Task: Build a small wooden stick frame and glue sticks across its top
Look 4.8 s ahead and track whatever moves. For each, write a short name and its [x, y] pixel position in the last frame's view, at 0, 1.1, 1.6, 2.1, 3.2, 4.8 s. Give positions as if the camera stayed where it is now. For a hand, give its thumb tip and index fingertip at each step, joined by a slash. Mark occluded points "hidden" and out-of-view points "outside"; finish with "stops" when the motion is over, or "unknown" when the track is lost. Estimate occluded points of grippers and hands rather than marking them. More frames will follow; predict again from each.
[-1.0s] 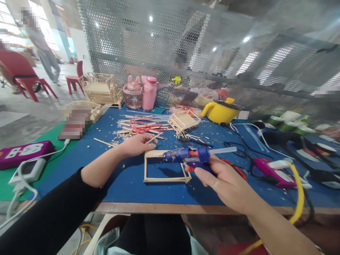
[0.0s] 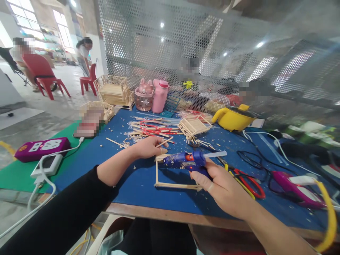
blue hot glue gun: [188, 160] [197, 119] [203, 124] stops
short wooden stick: [164, 142] [162, 134] [195, 155] [181, 162] [180, 163] [179, 163]
left hand: [169, 154]/[168, 150] [161, 136]/[160, 135] [184, 157]/[195, 145] [146, 152]/[137, 135] [150, 174]/[146, 149] [161, 172]/[148, 149]
right hand: [191, 170]/[182, 156] [203, 118]/[200, 115] [205, 157]/[200, 157] [200, 165]/[202, 170] [194, 165]/[196, 164] [193, 162]/[195, 169]

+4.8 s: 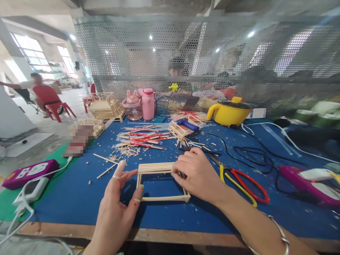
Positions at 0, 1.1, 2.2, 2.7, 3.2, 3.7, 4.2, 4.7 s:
right hand: [174, 168]/[178, 176] [193, 171]/[189, 177] [187, 170]/[187, 177] [187, 170]/[188, 176] [182, 162]/[181, 162] [185, 156]/[184, 159] [185, 166]/[185, 166] [184, 170]/[184, 170]

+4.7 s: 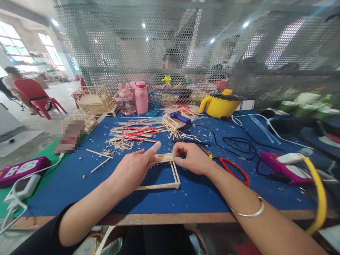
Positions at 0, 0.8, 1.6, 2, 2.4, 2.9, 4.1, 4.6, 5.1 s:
left hand: [152, 159]/[159, 143] [149, 158]/[157, 142] [132, 151]/[135, 140] [133, 154]/[137, 142] [128, 143]/[126, 145] [157, 160]/[160, 165] [132, 183]/[118, 161] [133, 181]/[121, 158] [127, 136]/[129, 134]
right hand: [176, 159]/[176, 159] [169, 152]/[172, 150] [138, 161]/[140, 165] [138, 162]/[140, 165] [179, 120]/[178, 124] [169, 137]/[167, 140] [165, 153]/[166, 154] [165, 158]/[168, 157] [177, 127]/[180, 136]

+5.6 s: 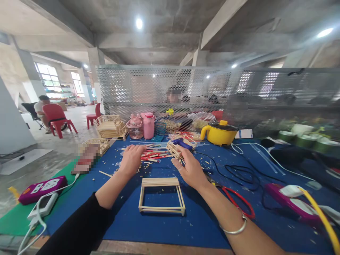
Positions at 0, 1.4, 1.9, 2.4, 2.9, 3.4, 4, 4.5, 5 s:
long wooden stick: hidden [144, 163] [159, 149] [154, 150] [169, 138] [160, 162] [153, 161] [156, 166] [165, 176]
left hand: [143, 154]/[146, 153] [117, 142]/[111, 143] unknown
right hand: [173, 159]/[173, 149] [160, 169]/[162, 175] [176, 159]/[177, 166] [172, 161]/[172, 167] [173, 158]/[173, 151] [175, 159]/[174, 153] [178, 164]/[175, 167] [179, 169]/[175, 166] [182, 171]/[180, 169]

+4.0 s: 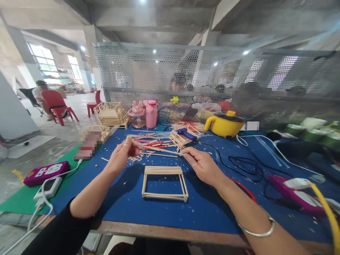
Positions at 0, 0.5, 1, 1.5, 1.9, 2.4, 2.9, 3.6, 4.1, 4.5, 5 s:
long wooden stick: [158, 149] [161, 155] [169, 165] [164, 155] [165, 171] [165, 176] stops
left hand: [132, 135]/[141, 146] [143, 148]/[142, 159] [142, 150]/[141, 153] [142, 150]/[140, 155] [144, 158]/[144, 159] [145, 169]/[143, 161] [146, 169]/[144, 161] [146, 174]/[144, 161] [145, 171]/[144, 161] [146, 170]/[145, 161] [148, 170]/[146, 163]
right hand: [184, 154]/[180, 156] [185, 159]/[180, 155] [187, 161]/[185, 159] [190, 160]/[183, 159] [186, 178]/[187, 178] [185, 182]/[189, 182] [183, 178]/[188, 180] [185, 175]/[187, 178] [183, 175]/[186, 178] [183, 175]/[185, 177] [182, 174]/[188, 179]

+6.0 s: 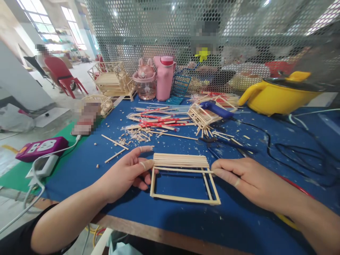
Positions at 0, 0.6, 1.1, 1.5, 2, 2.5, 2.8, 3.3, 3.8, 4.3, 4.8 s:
long wooden stick: [183, 170] [183, 168] [182, 168] [181, 167] [180, 167] [203, 146] [198, 145] [198, 137] [197, 132] [251, 177] [273, 199]
blue-handled cutting pliers: [219, 147] [219, 147] [219, 147] [219, 147] [219, 147] [219, 147] [219, 147] [219, 147] [236, 134] [287, 106] [304, 127]
left hand: [158, 159]/[155, 149] [160, 161]/[155, 149] [160, 159]/[154, 149] [160, 161]/[153, 149] [160, 162]/[153, 149] [197, 153]/[194, 147] [196, 147]/[187, 153] [186, 142]/[179, 152] [185, 139]/[177, 151] [221, 174]/[215, 189] [243, 197]/[233, 206]
right hand: [212, 170]/[219, 183] [210, 165]/[217, 174] [210, 166]/[219, 177] [212, 166]/[215, 175] [211, 165]/[213, 174] [209, 148]/[206, 154] [203, 145]/[200, 148] [239, 142]/[238, 142] [234, 146]/[230, 135] [308, 143]/[264, 133] [282, 164]/[257, 143]

